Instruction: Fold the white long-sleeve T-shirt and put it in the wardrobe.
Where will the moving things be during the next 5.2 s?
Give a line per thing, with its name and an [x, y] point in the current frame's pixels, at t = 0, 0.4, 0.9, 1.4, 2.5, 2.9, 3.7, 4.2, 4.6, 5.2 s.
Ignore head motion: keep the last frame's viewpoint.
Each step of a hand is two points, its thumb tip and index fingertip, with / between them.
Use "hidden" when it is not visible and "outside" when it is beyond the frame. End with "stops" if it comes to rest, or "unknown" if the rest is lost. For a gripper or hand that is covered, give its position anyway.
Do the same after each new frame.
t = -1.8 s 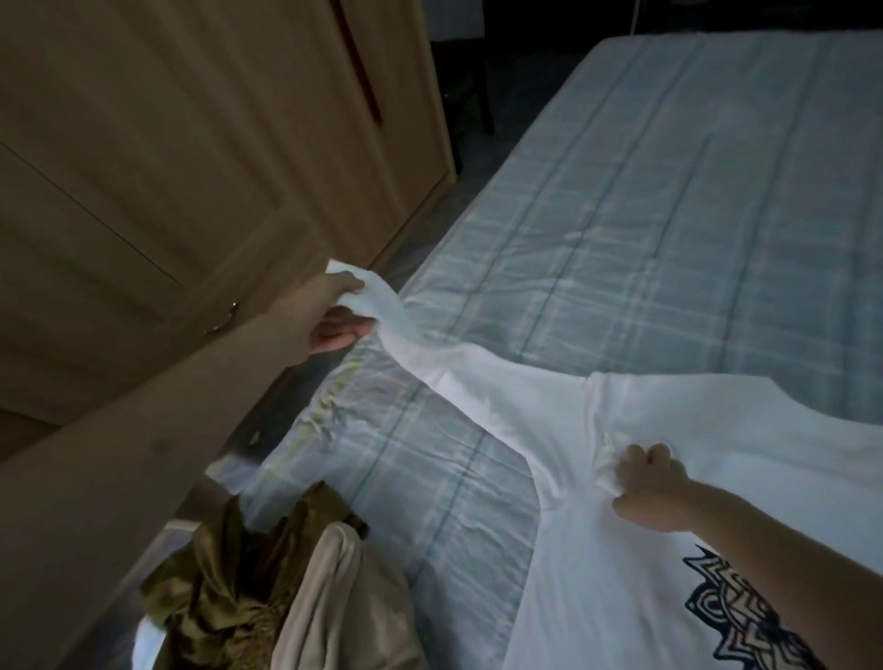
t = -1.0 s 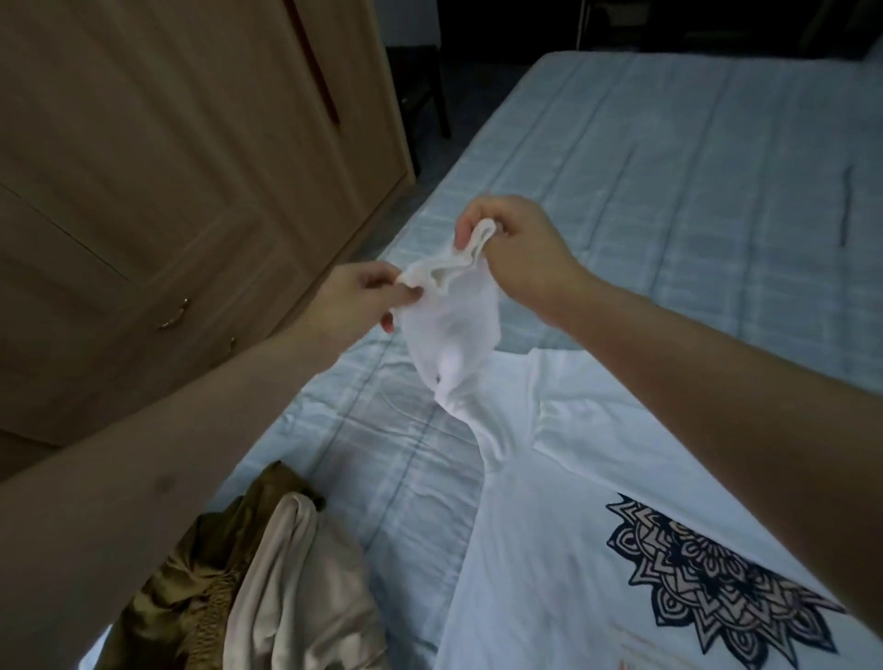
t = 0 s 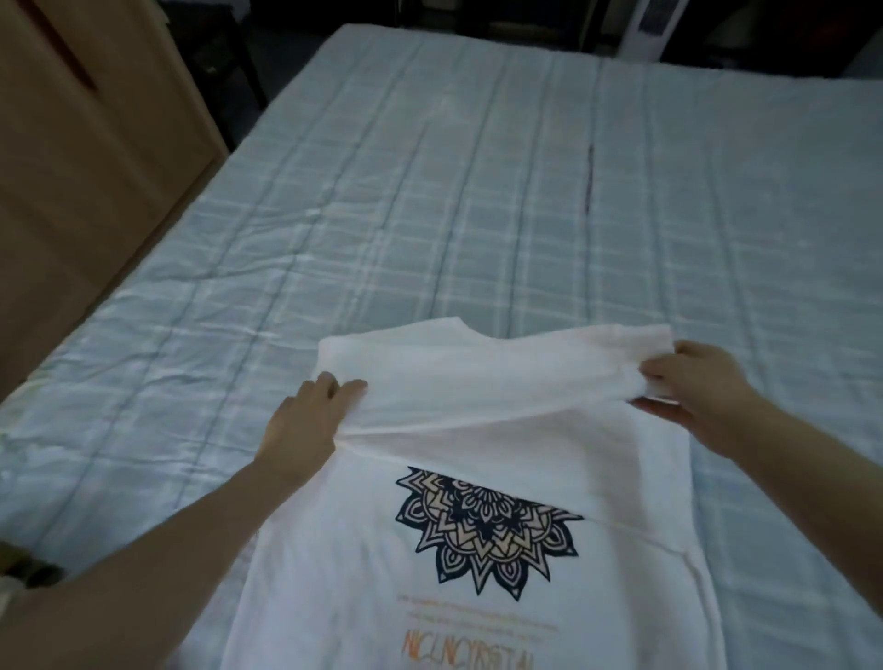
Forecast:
white long-sleeve T-shirt: [483, 511] [491, 502] [498, 505] [491, 493] [494, 501] [491, 544] [485, 561] [491, 658] outside outside
left hand: [316, 440]/[356, 388] [358, 472]/[393, 431] [419, 436]/[411, 383] [403, 339]/[407, 322] [342, 363]/[352, 356] [302, 431]/[333, 413] [357, 423]/[377, 378] [311, 468]/[325, 447] [238, 650]/[289, 626] [329, 599]/[347, 551]
right hand: [645, 373]/[637, 359] [650, 433]/[664, 417] [592, 452]/[601, 414] [597, 366]/[605, 345] [683, 425]/[674, 408] [707, 501]/[690, 477] [634, 457]/[619, 424] [682, 545]/[694, 518] outside outside/[626, 608]

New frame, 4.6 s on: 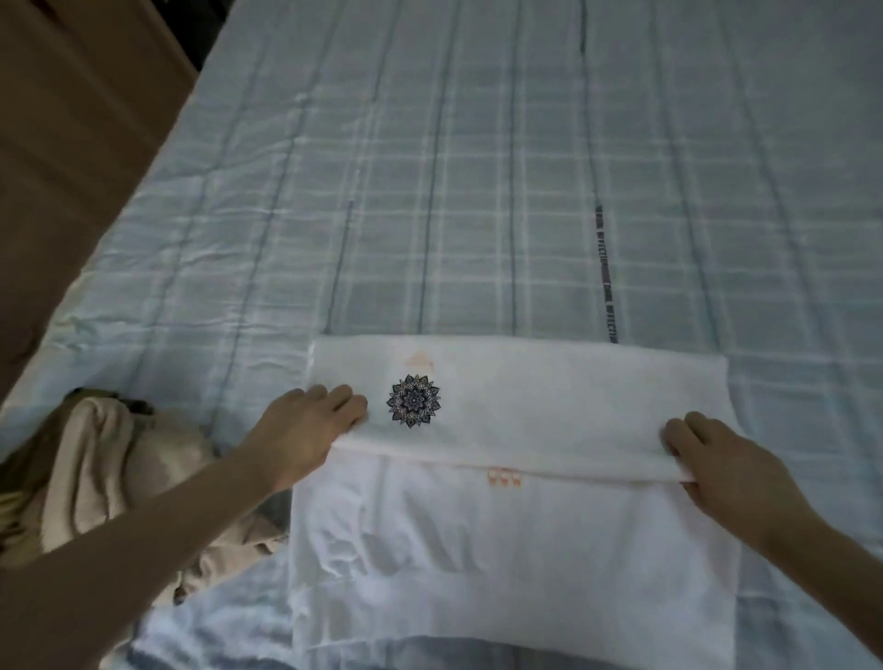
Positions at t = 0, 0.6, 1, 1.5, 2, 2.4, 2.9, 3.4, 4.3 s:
white long-sleeve T-shirt: [510, 490] [515, 491] [514, 489] [523, 456] [529, 483] [523, 502] [524, 480] [536, 485] [374, 486]
left hand: [309, 446]/[347, 418] [377, 393]/[386, 364] [354, 397]/[379, 342] [345, 325]/[372, 319] [286, 493]/[348, 463] [349, 414]/[358, 390] [347, 386]/[331, 386] [515, 470]/[517, 420] [284, 387]/[319, 401]
right hand: [702, 496]/[683, 458] [623, 421]/[638, 377] [629, 421]/[621, 340] [705, 376]/[709, 357] [771, 603]/[713, 537] [673, 485]/[669, 448] [680, 446]/[703, 455] [707, 488]/[721, 471] [336, 379]/[331, 375]

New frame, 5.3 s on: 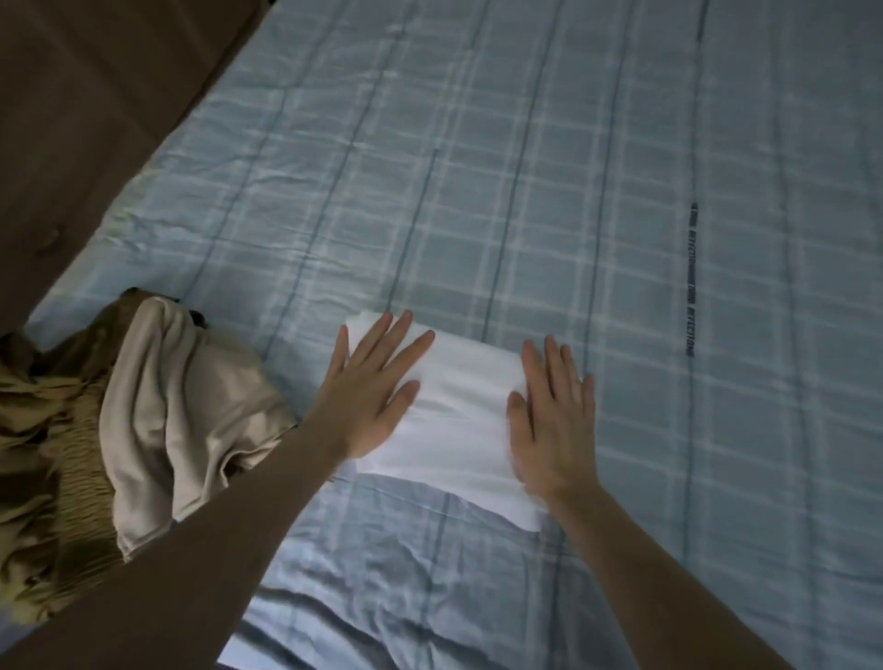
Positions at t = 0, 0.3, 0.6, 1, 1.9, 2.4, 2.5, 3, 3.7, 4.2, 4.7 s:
white long-sleeve T-shirt: [462, 419] [455, 427] [453, 431] [460, 392] hidden hidden hidden hidden hidden hidden hidden
left hand: [414, 380]/[428, 336] [418, 378]/[448, 319] [397, 398]/[431, 350] [363, 399]/[380, 308] unknown
right hand: [520, 394]/[528, 349] [526, 409]/[529, 373] [516, 424]/[527, 379] [568, 415]/[568, 340] unknown

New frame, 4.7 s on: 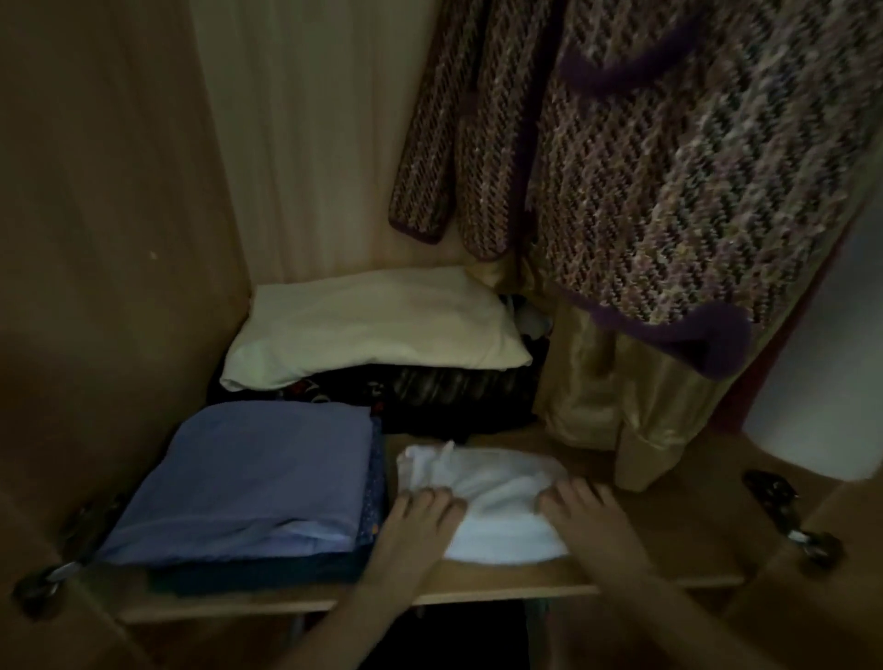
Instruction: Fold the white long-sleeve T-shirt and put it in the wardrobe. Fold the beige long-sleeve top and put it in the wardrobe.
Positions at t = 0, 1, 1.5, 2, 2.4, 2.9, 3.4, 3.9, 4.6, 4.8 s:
white long-sleeve T-shirt: [490, 500] [481, 482] [479, 482] [485, 481] [472, 487] [472, 487] [472, 487] hidden hidden hidden
left hand: [441, 531]/[455, 519] [475, 472]/[468, 441] [467, 491]/[460, 458] [474, 487]/[460, 454] [470, 505]/[459, 436] outside/[568, 568] unknown
right hand: [568, 520]/[551, 505] [478, 483]/[494, 456] [478, 487]/[490, 449] [483, 483]/[495, 437] [491, 522]/[506, 466] outside/[637, 604] unknown

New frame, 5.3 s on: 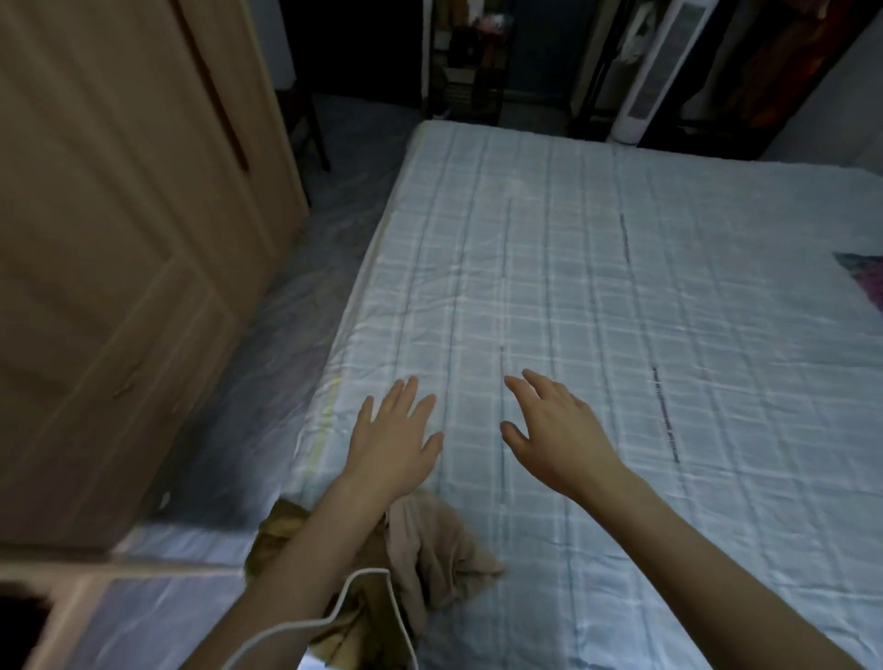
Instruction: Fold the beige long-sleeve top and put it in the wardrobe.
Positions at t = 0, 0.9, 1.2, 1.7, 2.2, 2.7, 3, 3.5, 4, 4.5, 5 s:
beige long-sleeve top: [435, 553] [435, 553] [425, 536] [529, 560] [721, 464] outside outside [868, 376] [868, 371] outside [861, 448]
left hand: [441, 424]/[431, 385] [436, 567]/[402, 532] [441, 605]/[411, 564] [467, 563]/[483, 550] [622, 396]/[641, 376] outside outside outside [762, 195]/[746, 234] outside outside
right hand: [503, 417]/[509, 371] [469, 555]/[440, 521] [461, 593]/[435, 550] [578, 520]/[569, 521] [817, 420]/[844, 468] outside outside outside outside outside outside

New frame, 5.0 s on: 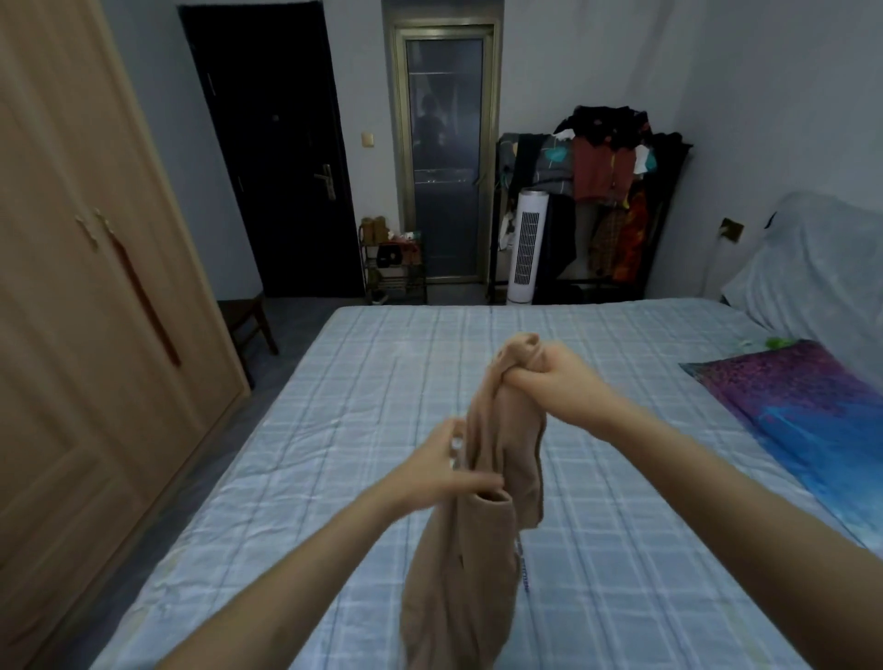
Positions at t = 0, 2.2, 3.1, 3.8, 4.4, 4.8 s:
beige long-sleeve top: [476, 518] [469, 479] [466, 493] [465, 582] [470, 596] [471, 583]
left hand: [496, 472]/[485, 438] [347, 432]/[350, 436] [339, 527]/[347, 515] outside outside outside
right hand: [505, 374]/[493, 382] [580, 417]/[578, 430] [574, 490]/[589, 527] outside outside outside

